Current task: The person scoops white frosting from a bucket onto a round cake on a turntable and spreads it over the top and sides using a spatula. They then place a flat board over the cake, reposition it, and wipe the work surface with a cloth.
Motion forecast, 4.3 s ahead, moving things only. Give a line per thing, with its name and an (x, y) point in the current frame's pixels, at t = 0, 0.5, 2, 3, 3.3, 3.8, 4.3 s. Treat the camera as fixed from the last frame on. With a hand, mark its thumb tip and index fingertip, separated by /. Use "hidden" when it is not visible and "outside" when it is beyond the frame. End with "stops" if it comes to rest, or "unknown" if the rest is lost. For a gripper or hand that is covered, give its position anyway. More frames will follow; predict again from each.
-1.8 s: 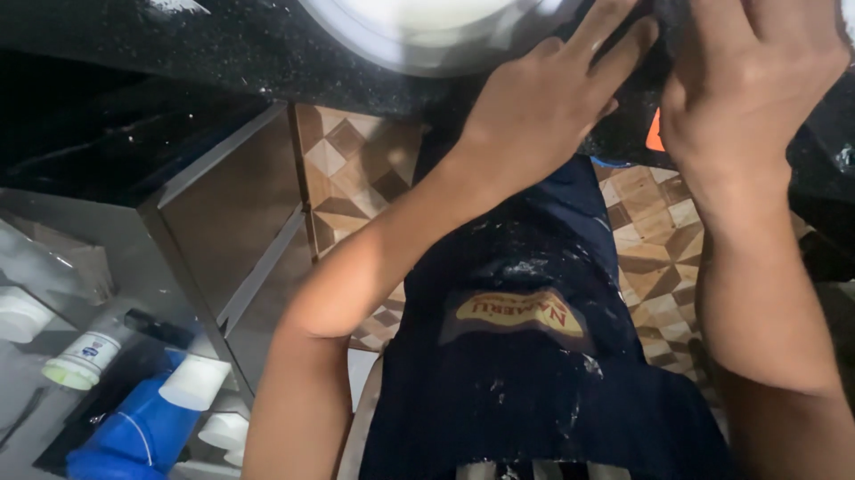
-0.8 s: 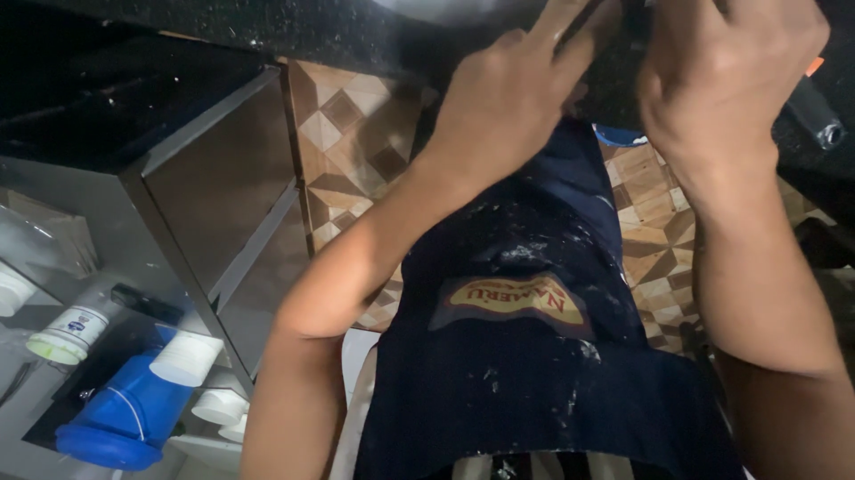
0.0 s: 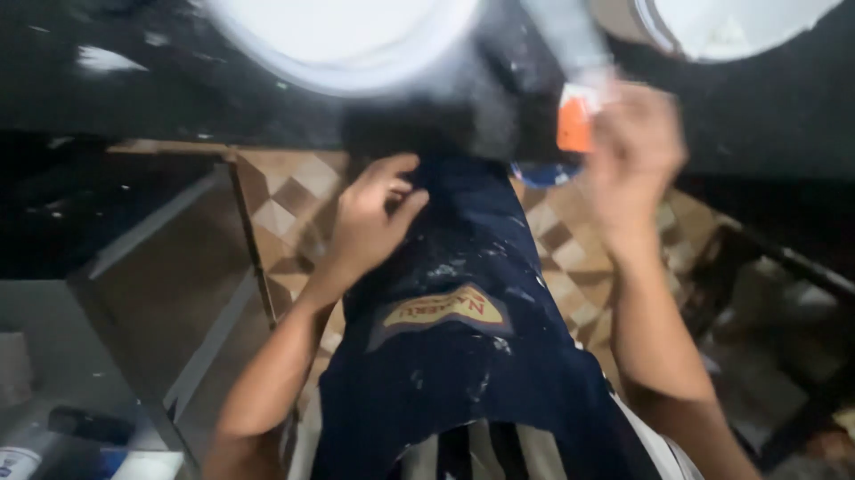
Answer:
long metal spatula with black handle: (585, 60) (660, 180) (562, 93) (703, 122) (676, 164) (731, 91) (613, 177)
round white frosted cake: (341, 20) outside outside outside outside outside outside
round silver cake turntable: (341, 33) outside outside outside outside outside outside
left hand: (418, 186)/(413, 155) outside (549, 184)/(561, 202) (370, 35)/(384, 35) outside (547, 184)/(556, 191) (641, 281)/(594, 326)
right hand: (595, 125)/(594, 102) (633, 214)/(654, 196) (593, 65)/(537, 64) (699, 136)/(676, 146) (680, 184)/(652, 184) (751, 109)/(723, 93) (630, 134)/(570, 119)

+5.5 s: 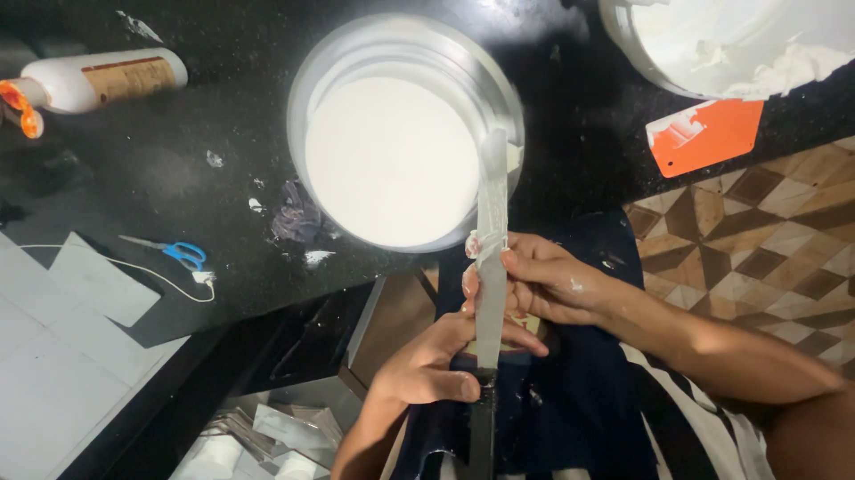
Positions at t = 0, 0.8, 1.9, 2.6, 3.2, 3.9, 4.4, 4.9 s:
long metal spatula with black handle: (490, 300) (487, 310) (629, 76) (787, 115) (680, 138) (573, 157) outside (782, 83)
round white frosted cake: (393, 161) (393, 161) (393, 161) (393, 161) (393, 161) (393, 161) (352, 84) (338, 53)
round silver cake turntable: (405, 133) (405, 133) (405, 133) (405, 133) (405, 133) (405, 133) (380, 67) (360, 41)
left hand: (469, 389)/(532, 349) (466, 402)/(529, 357) (441, 351)/(452, 305) (429, 326)/(437, 294) (351, 201)/(358, 182) (555, 185)/(553, 156) (402, 128)/(414, 118) (297, 116)/(314, 99)
right hand: (507, 251)/(473, 253) (504, 261)/(473, 264) (623, 56)/(620, 16) (807, 85)/(800, 51) (674, 153)/(692, 93) (575, 170)/(569, 114) outside (753, 128)/(759, 83)

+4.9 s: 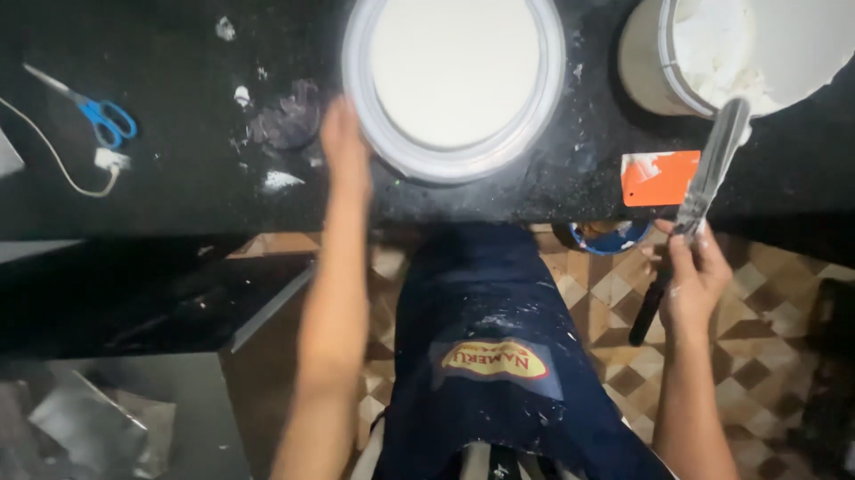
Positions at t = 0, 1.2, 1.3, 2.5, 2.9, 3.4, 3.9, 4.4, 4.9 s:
long metal spatula with black handle: (692, 213) (543, 278) (540, 277) (536, 287) (535, 288) (534, 291) (534, 291) (681, 242) (673, 221)
round white frosted cake: (454, 67) (587, 97) stops
round silver cake turntable: (453, 75) (536, 117) stops
left hand: (355, 106)/(370, 104) (545, 326)/(556, 340) (544, 326)/(556, 337) (542, 327)/(552, 342) (542, 329)/(553, 345) (542, 332)/(551, 350) (544, 330)/(553, 352) (476, 216)/(480, 210) (561, 209)/(569, 196)
right hand: (674, 235)/(679, 211) (558, 246)/(519, 246) (554, 245)/(516, 246) (546, 253)/(514, 255) (542, 256)/(514, 258) (542, 259)/(512, 262) (543, 259)/(512, 263) (737, 171)/(671, 165) (683, 209)/(667, 216)

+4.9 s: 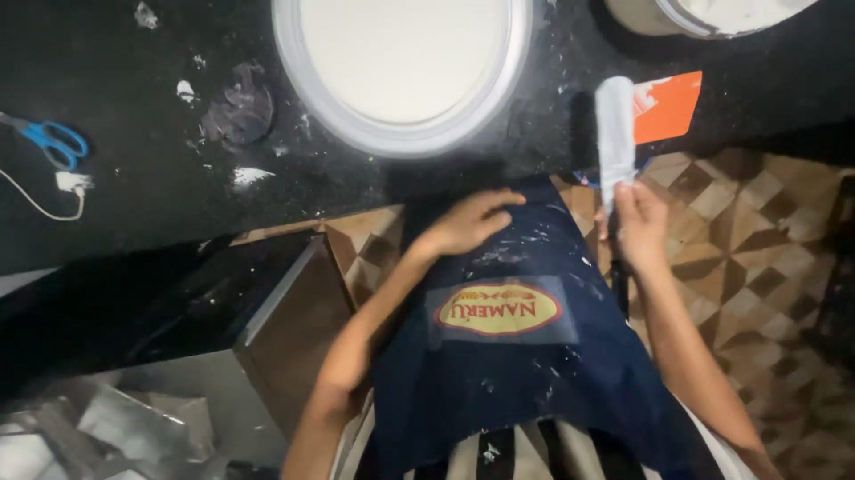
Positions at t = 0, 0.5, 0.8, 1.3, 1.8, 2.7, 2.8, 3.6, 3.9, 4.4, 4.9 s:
long metal spatula with black handle: (619, 193) (547, 155) (534, 162) (547, 159) (704, 151) (550, 209) (548, 214) (540, 212) (540, 214) stops
round white frosted cake: (401, 40) (401, 40) (401, 40) (401, 40) (398, 16) (448, 82) stops
round silver cake turntable: (402, 53) (402, 53) (402, 53) (402, 53) (395, 35) (441, 83) stops
left hand: (497, 198)/(506, 181) (444, 217)/(444, 200) (437, 221)/(435, 202) (422, 151)/(419, 130) (304, 71)/(324, 66) (509, 324)/(498, 330) (517, 339)/(510, 339) (545, 270)/(557, 282) (544, 274)/(560, 284) stops
right hand: (627, 179)/(613, 187) (543, 162)/(546, 113) (529, 169)/(531, 121) (547, 161)/(552, 116) (686, 174)/(703, 149) (587, 162)/(548, 154) (578, 175)/(536, 170) (557, 185)/(510, 190) (556, 186)/(510, 192) stops

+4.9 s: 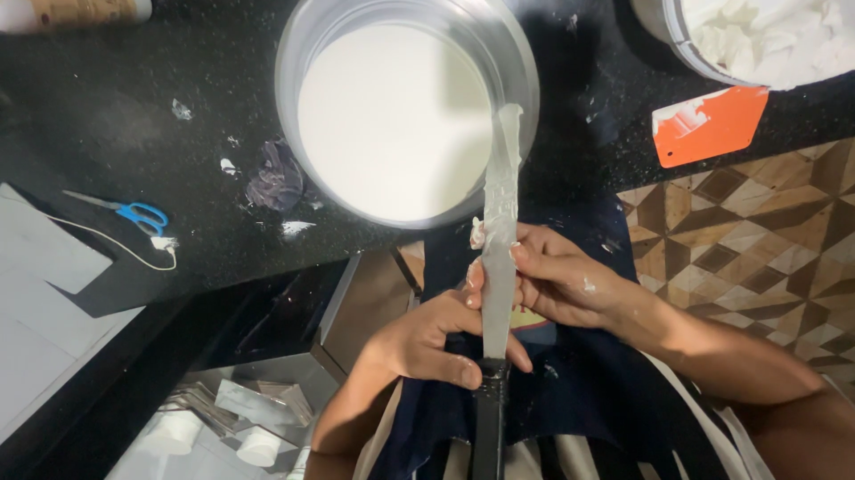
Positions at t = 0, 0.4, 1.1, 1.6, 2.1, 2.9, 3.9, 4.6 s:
long metal spatula with black handle: (498, 285) (494, 289) (492, 292) (494, 294) (493, 295) (824, 77) (561, 114) outside
round white frosted cake: (394, 123) (394, 123) (394, 123) (394, 123) (394, 123) outside outside outside
round silver cake turntable: (406, 97) (406, 97) (406, 97) (406, 97) (406, 97) (433, 7) (411, 20) outside
left hand: (472, 384)/(516, 362) (470, 386)/(514, 366) (471, 383)/(513, 365) (470, 384)/(513, 366) (469, 384)/(512, 366) (319, 84)/(339, 61) (470, 186)/(468, 166) outside
right hand: (519, 244)/(478, 244) (514, 248)/(477, 247) (511, 247)/(476, 248) (511, 248)/(477, 249) (511, 249)/(479, 251) outside/(823, 70) (563, 131)/(560, 69) outside

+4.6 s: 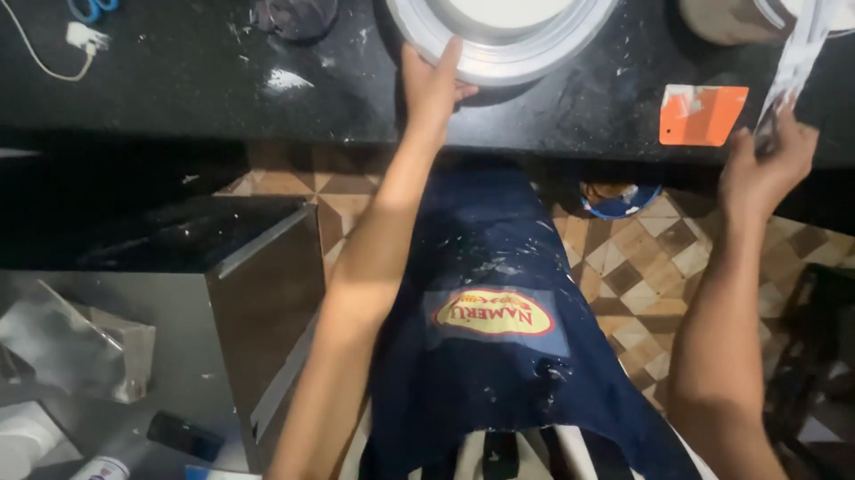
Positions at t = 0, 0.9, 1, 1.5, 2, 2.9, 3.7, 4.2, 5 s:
long metal spatula with black handle: (780, 104) (798, 113) (789, 119) (775, 143) (606, 205) (540, 186) (414, 203) (669, 120) (532, 81)
round white frosted cake: (505, 11) (498, 22) (499, 19) (504, 30) (439, 50) (507, 9) stops
round silver cake turntable: (502, 27) (494, 37) (494, 34) (498, 46) (440, 62) (497, 26) stops
crumpled dark grey cloth: (294, 16) (294, 16) (294, 16) (294, 16) (294, 16) (289, 41) (235, 118) (299, 70) (272, 73)
left hand: (456, 43)/(437, 35) (469, 55)/(417, 33) (469, 61)/(410, 37) (324, 32)/(303, 19) (426, 129)/(431, 117) (282, 69)/(264, 58) (246, 128)/(230, 116) (362, 87)/(345, 62) (420, 174)/(415, 142)
right hand: (747, 146)/(777, 108) (763, 144)/(805, 103) (760, 152)/(793, 116) (804, 123)/(781, 117) (602, 219)/(599, 223) (563, 226)/(561, 206) (441, 226)/(415, 193) (650, 161)/(703, 119) (521, 84)/(541, 43)

